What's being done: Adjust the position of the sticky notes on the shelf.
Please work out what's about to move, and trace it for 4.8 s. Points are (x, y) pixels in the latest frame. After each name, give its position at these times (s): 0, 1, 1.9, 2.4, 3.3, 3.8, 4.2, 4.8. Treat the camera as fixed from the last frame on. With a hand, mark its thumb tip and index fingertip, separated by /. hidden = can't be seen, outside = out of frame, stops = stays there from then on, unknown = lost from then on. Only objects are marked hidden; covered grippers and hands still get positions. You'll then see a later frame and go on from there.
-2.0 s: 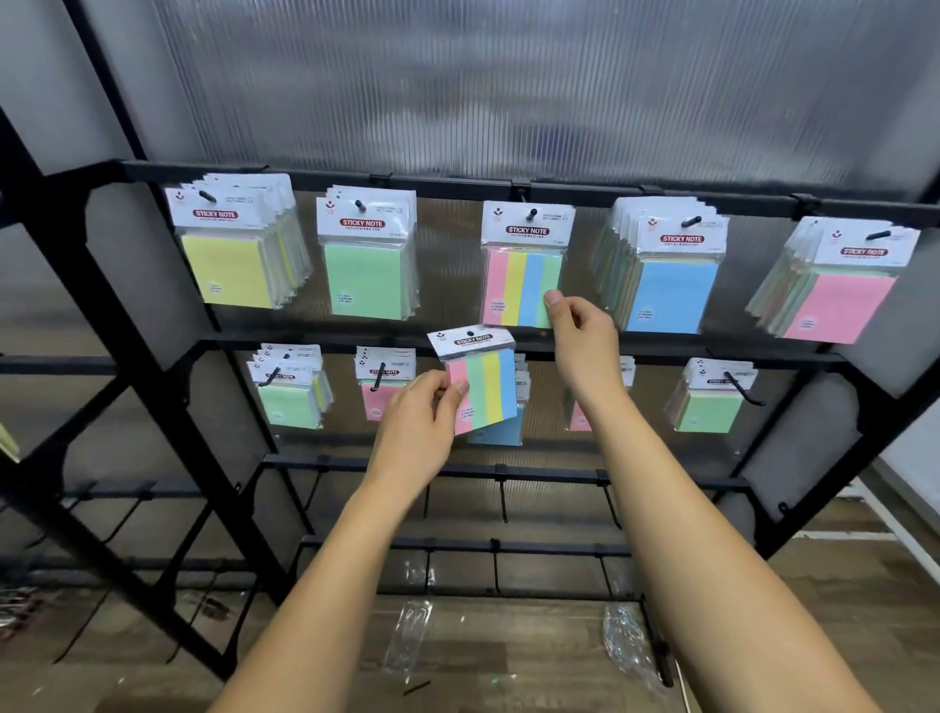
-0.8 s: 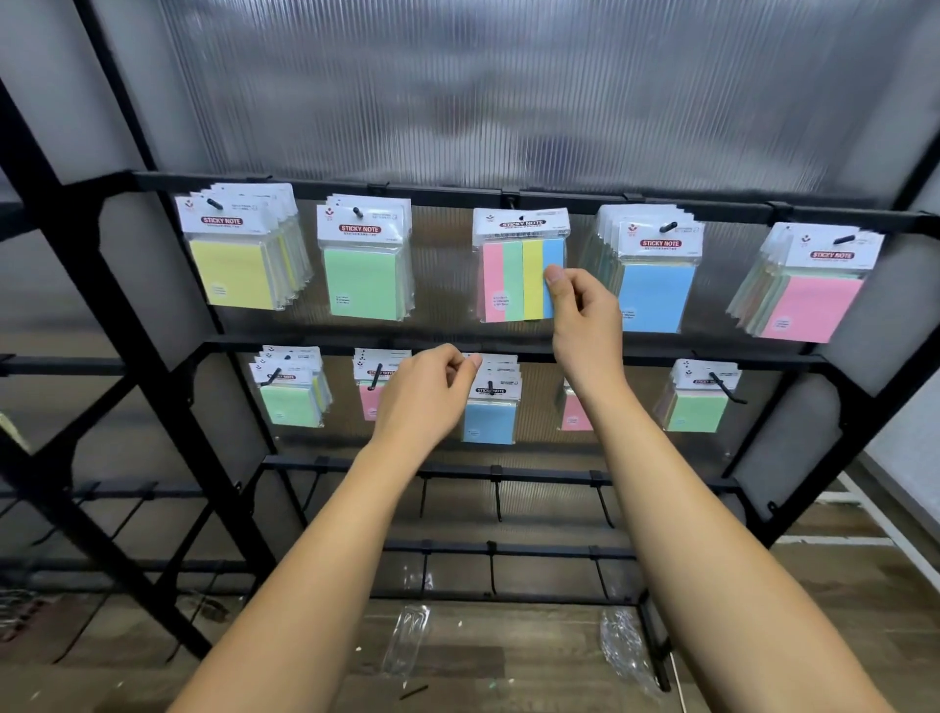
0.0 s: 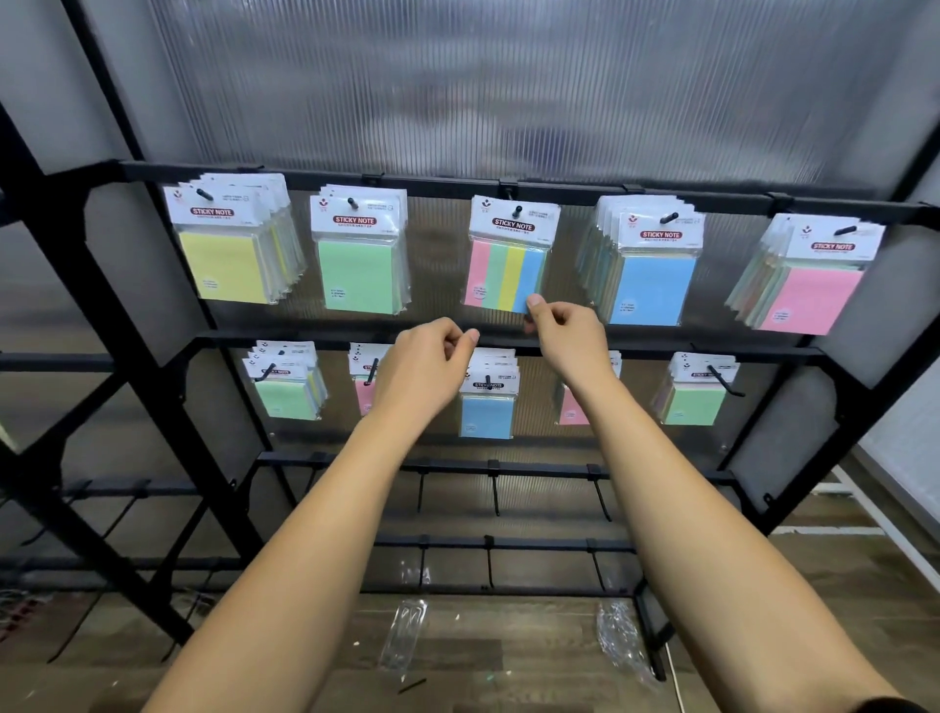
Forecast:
blue sticky note pack: (488, 403) (488, 403) (488, 403) (488, 403) (498, 424) (508, 447) (584, 434) (734, 358)
pink sticky note pack: (576, 401) (576, 401) (576, 401) (576, 401) (586, 406) (604, 448) (680, 425) (850, 306)
left hand: (471, 327)/(461, 349) (479, 221)/(469, 255) (481, 408)/(471, 427) (484, 423)/(456, 419) (489, 433)/(480, 459) (491, 453)/(472, 486) (560, 438)/(546, 472) (697, 368)/(688, 403)
right hand: (533, 294)/(526, 331) (540, 226)/(543, 248) (555, 409)/(566, 435) (581, 415)/(614, 408) (604, 415)/(606, 440) (633, 465)/(625, 478) (725, 439)/(705, 445) (888, 321)/(851, 328)

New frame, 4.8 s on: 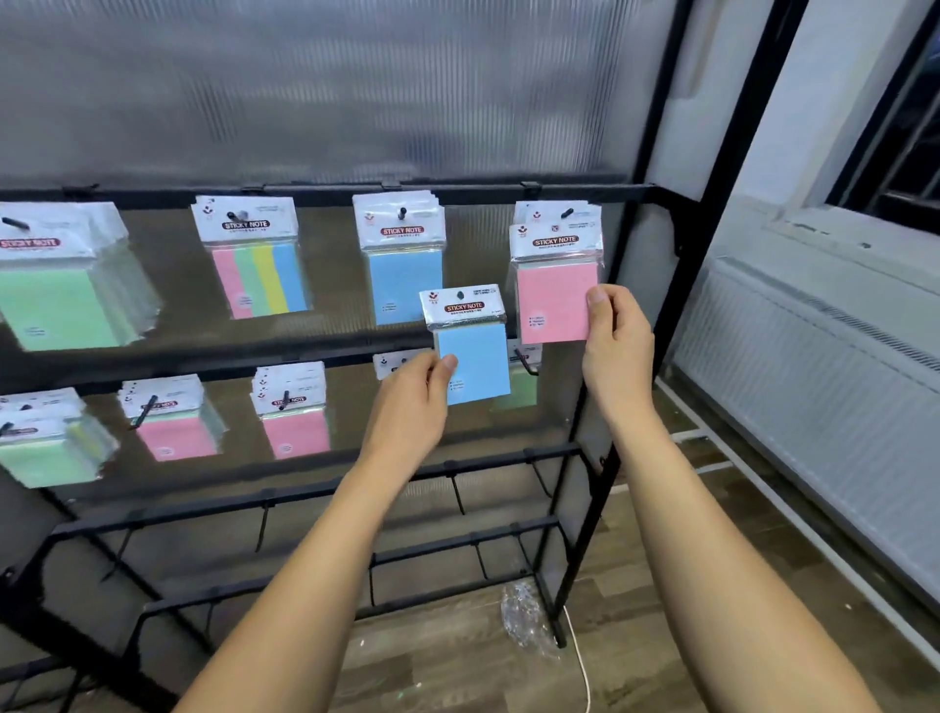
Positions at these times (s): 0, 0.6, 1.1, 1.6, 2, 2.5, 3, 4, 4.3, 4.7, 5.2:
blue sticky note pack: (470, 344) (483, 334) (488, 338) (479, 354) (445, 363) (421, 275) (410, 264) stops
pink sticky note pack: (557, 282) (569, 257) (572, 257) (562, 259) (562, 259) (562, 259) (562, 259) (563, 257) (561, 258) (545, 246) (547, 247)
left hand: (449, 358)/(442, 394) (462, 347)/(457, 380) (469, 349)/(470, 373) (461, 368)/(460, 396) (425, 379)/(425, 405) (377, 378)/(380, 396) (369, 367)/(374, 385) (445, 309)/(440, 317) (436, 279)/(427, 277) (435, 275)/(428, 274) (466, 388)/(465, 388)
right hand: (599, 292)/(579, 302) (606, 271)/(584, 282) (606, 269)/(587, 286) (543, 348)/(531, 374) (471, 361)/(468, 388) (456, 282)/(450, 312) (441, 267)/(440, 301) (544, 279)/(541, 284) (551, 264)/(546, 256) (535, 265)/(535, 236) (531, 376)/(527, 381)

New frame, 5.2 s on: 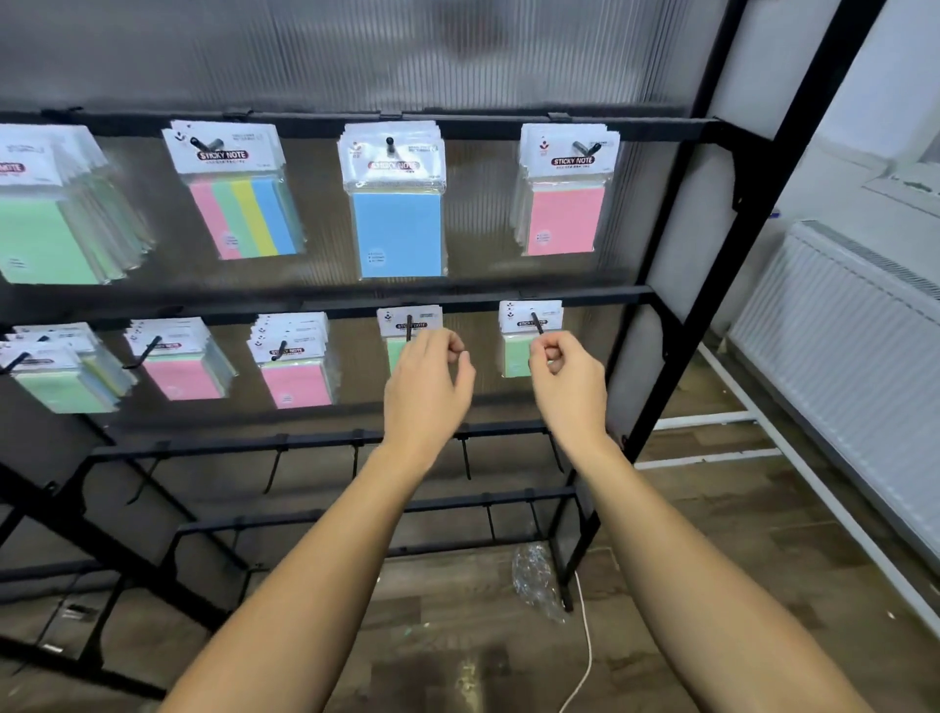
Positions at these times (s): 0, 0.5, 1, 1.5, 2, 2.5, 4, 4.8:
green sticky note pack: (408, 341) (408, 341) (416, 336) (426, 345) (422, 399) (307, 453) outside outside
green sticky note pack: (529, 341) (529, 341) (517, 337) (522, 353) (543, 387) (425, 455) outside outside
left hand: (460, 354)/(460, 354) (432, 383)/(402, 368) (426, 372)/(398, 354) (427, 366)/(413, 371) (404, 408)/(401, 436) (295, 471)/(304, 489) outside outside
right hand: (537, 346)/(533, 352) (532, 370)/(552, 357) (523, 362)/(549, 349) (537, 361)/(546, 373) (565, 382)/(569, 411) (461, 444)/(463, 466) (47, 328)/(43, 349) outside/(6, 264)

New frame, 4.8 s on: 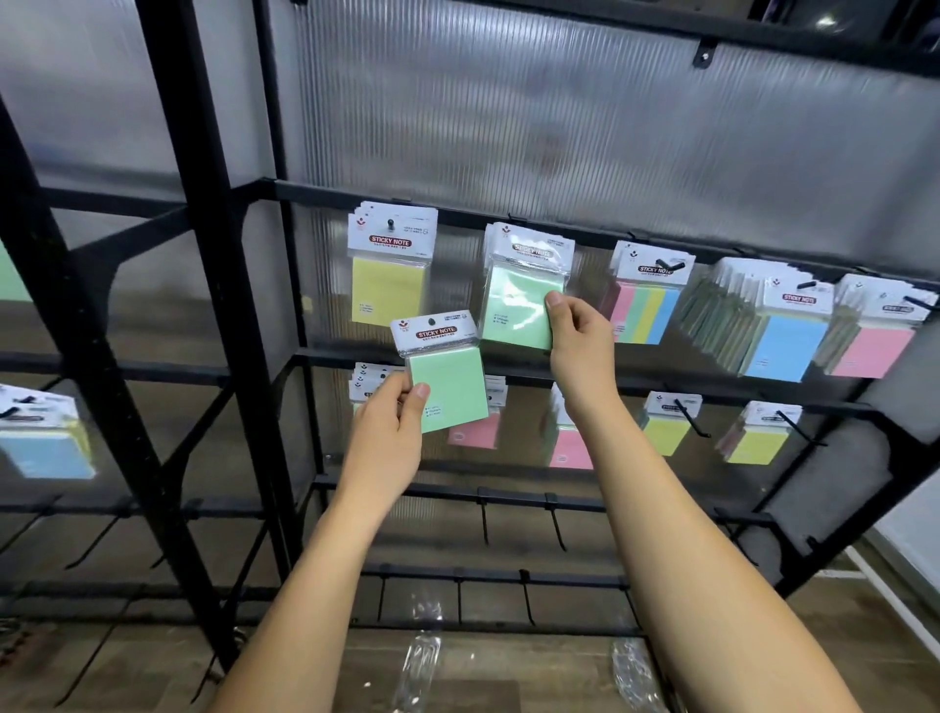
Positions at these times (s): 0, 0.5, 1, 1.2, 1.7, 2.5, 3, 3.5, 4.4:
green sticky note pack: (445, 372) (442, 378) (442, 393) (438, 389) (492, 335) (526, 290) stops
green sticky note pack: (526, 290) (523, 292) (522, 289) (522, 296) (531, 269) hidden hidden hidden hidden
left hand: (420, 384)/(431, 397) (417, 393)/(428, 408) (417, 409)/(424, 432) (415, 406)/(422, 427) (463, 346)/(461, 370) (468, 392)/(459, 404) (468, 390)/(461, 399) (469, 404)/(463, 413) (476, 438)/(446, 412)
right hand: (553, 293)/(554, 334) (551, 298)/(556, 337) (553, 291)/(553, 338) (545, 313)/(556, 357) (525, 332)/(519, 362) (554, 289)/(568, 332) (555, 292)/(571, 335) (542, 368)/(530, 396) (574, 441)/(609, 439)

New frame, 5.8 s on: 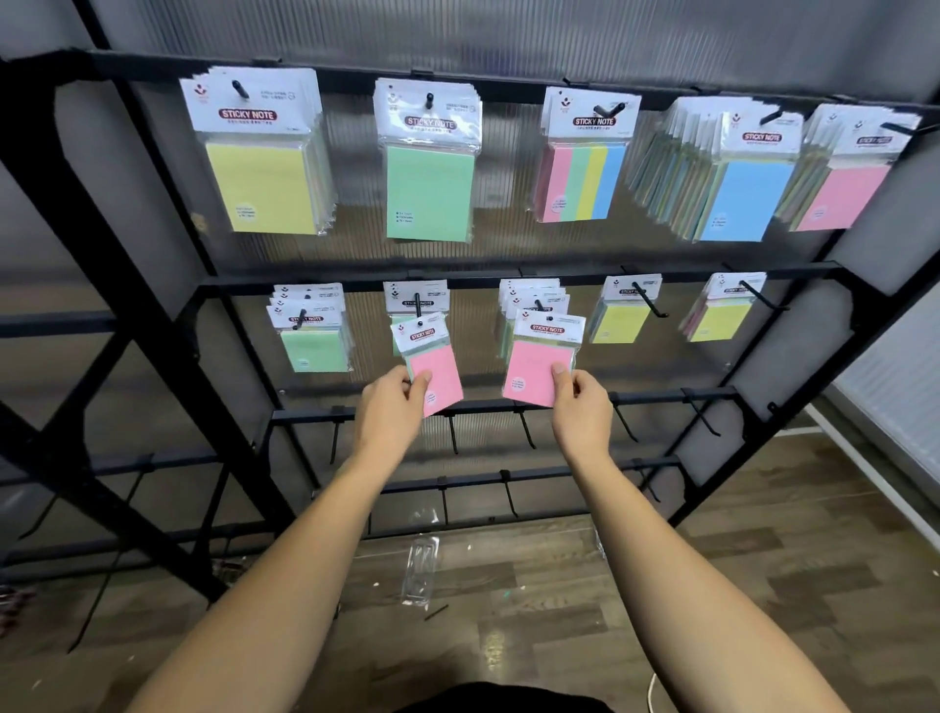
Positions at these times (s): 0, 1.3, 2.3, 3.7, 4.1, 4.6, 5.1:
pink sticky note pack: (430, 365) (778, 303) (792, 262) (784, 264) (776, 263) (779, 262) (817, 265)
pink sticky note pack: (540, 359) (907, 320) outside outside outside outside outside
left hand: (423, 371)/(415, 398) (769, 307)/(752, 341) (814, 263)/(796, 287) (826, 264)/(810, 276) (825, 263)/(803, 273) (830, 260)/(810, 273) (875, 262)/(861, 280)
right hand: (560, 364)/(565, 401) (891, 334)/(857, 357) (932, 195)/(898, 237) (937, 184)/(905, 233) outside/(904, 232) (890, 178)/(901, 217) (913, 266)/(891, 283)

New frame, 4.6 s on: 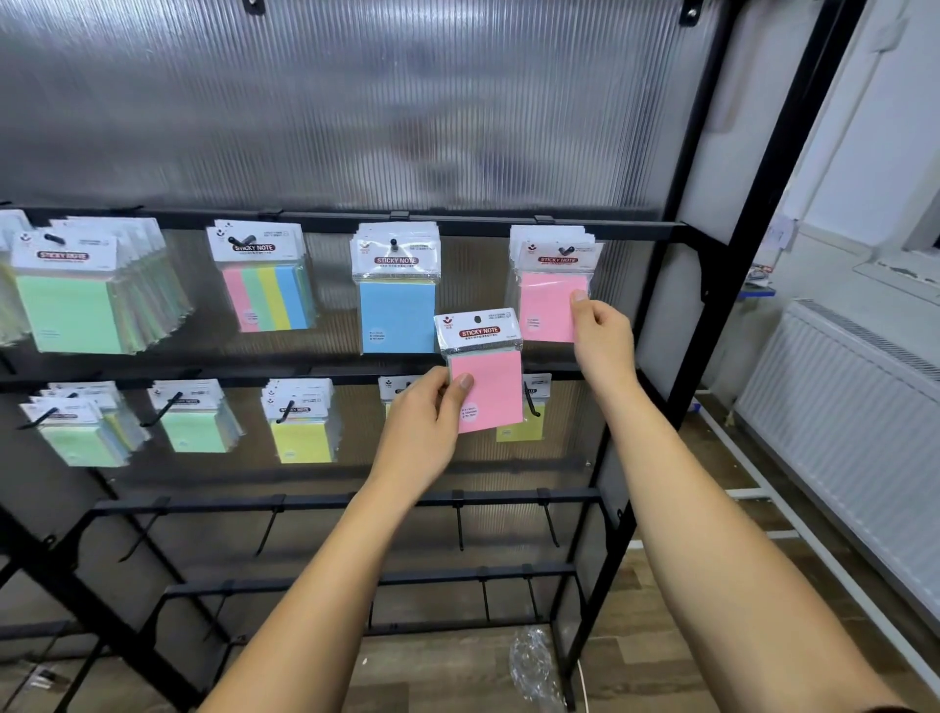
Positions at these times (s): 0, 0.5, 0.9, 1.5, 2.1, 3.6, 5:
pink sticky note pack: (483, 370) (527, 375) (579, 329) (568, 301) (552, 294) (560, 291) (560, 291)
yellow sticky note pack: (395, 394) (395, 394) (395, 394) (395, 394) (395, 394) (416, 407) (348, 466)
yellow sticky note pack: (526, 412) (526, 412) (526, 412) (526, 412) (526, 412) (513, 408) (449, 468)
left hand: (466, 376)/(470, 386) (507, 379)/(511, 395) (517, 376)/(515, 391) (506, 382)/(502, 395) (499, 384)/(493, 394) (414, 432)/(391, 431) (334, 480)/(324, 515)
right hand: (575, 292)/(582, 329) (564, 381)/(546, 399) (612, 336)/(592, 350) (602, 307)/(583, 325) (577, 313)/(575, 349) (521, 423)/(537, 428) (479, 469)/(484, 499)

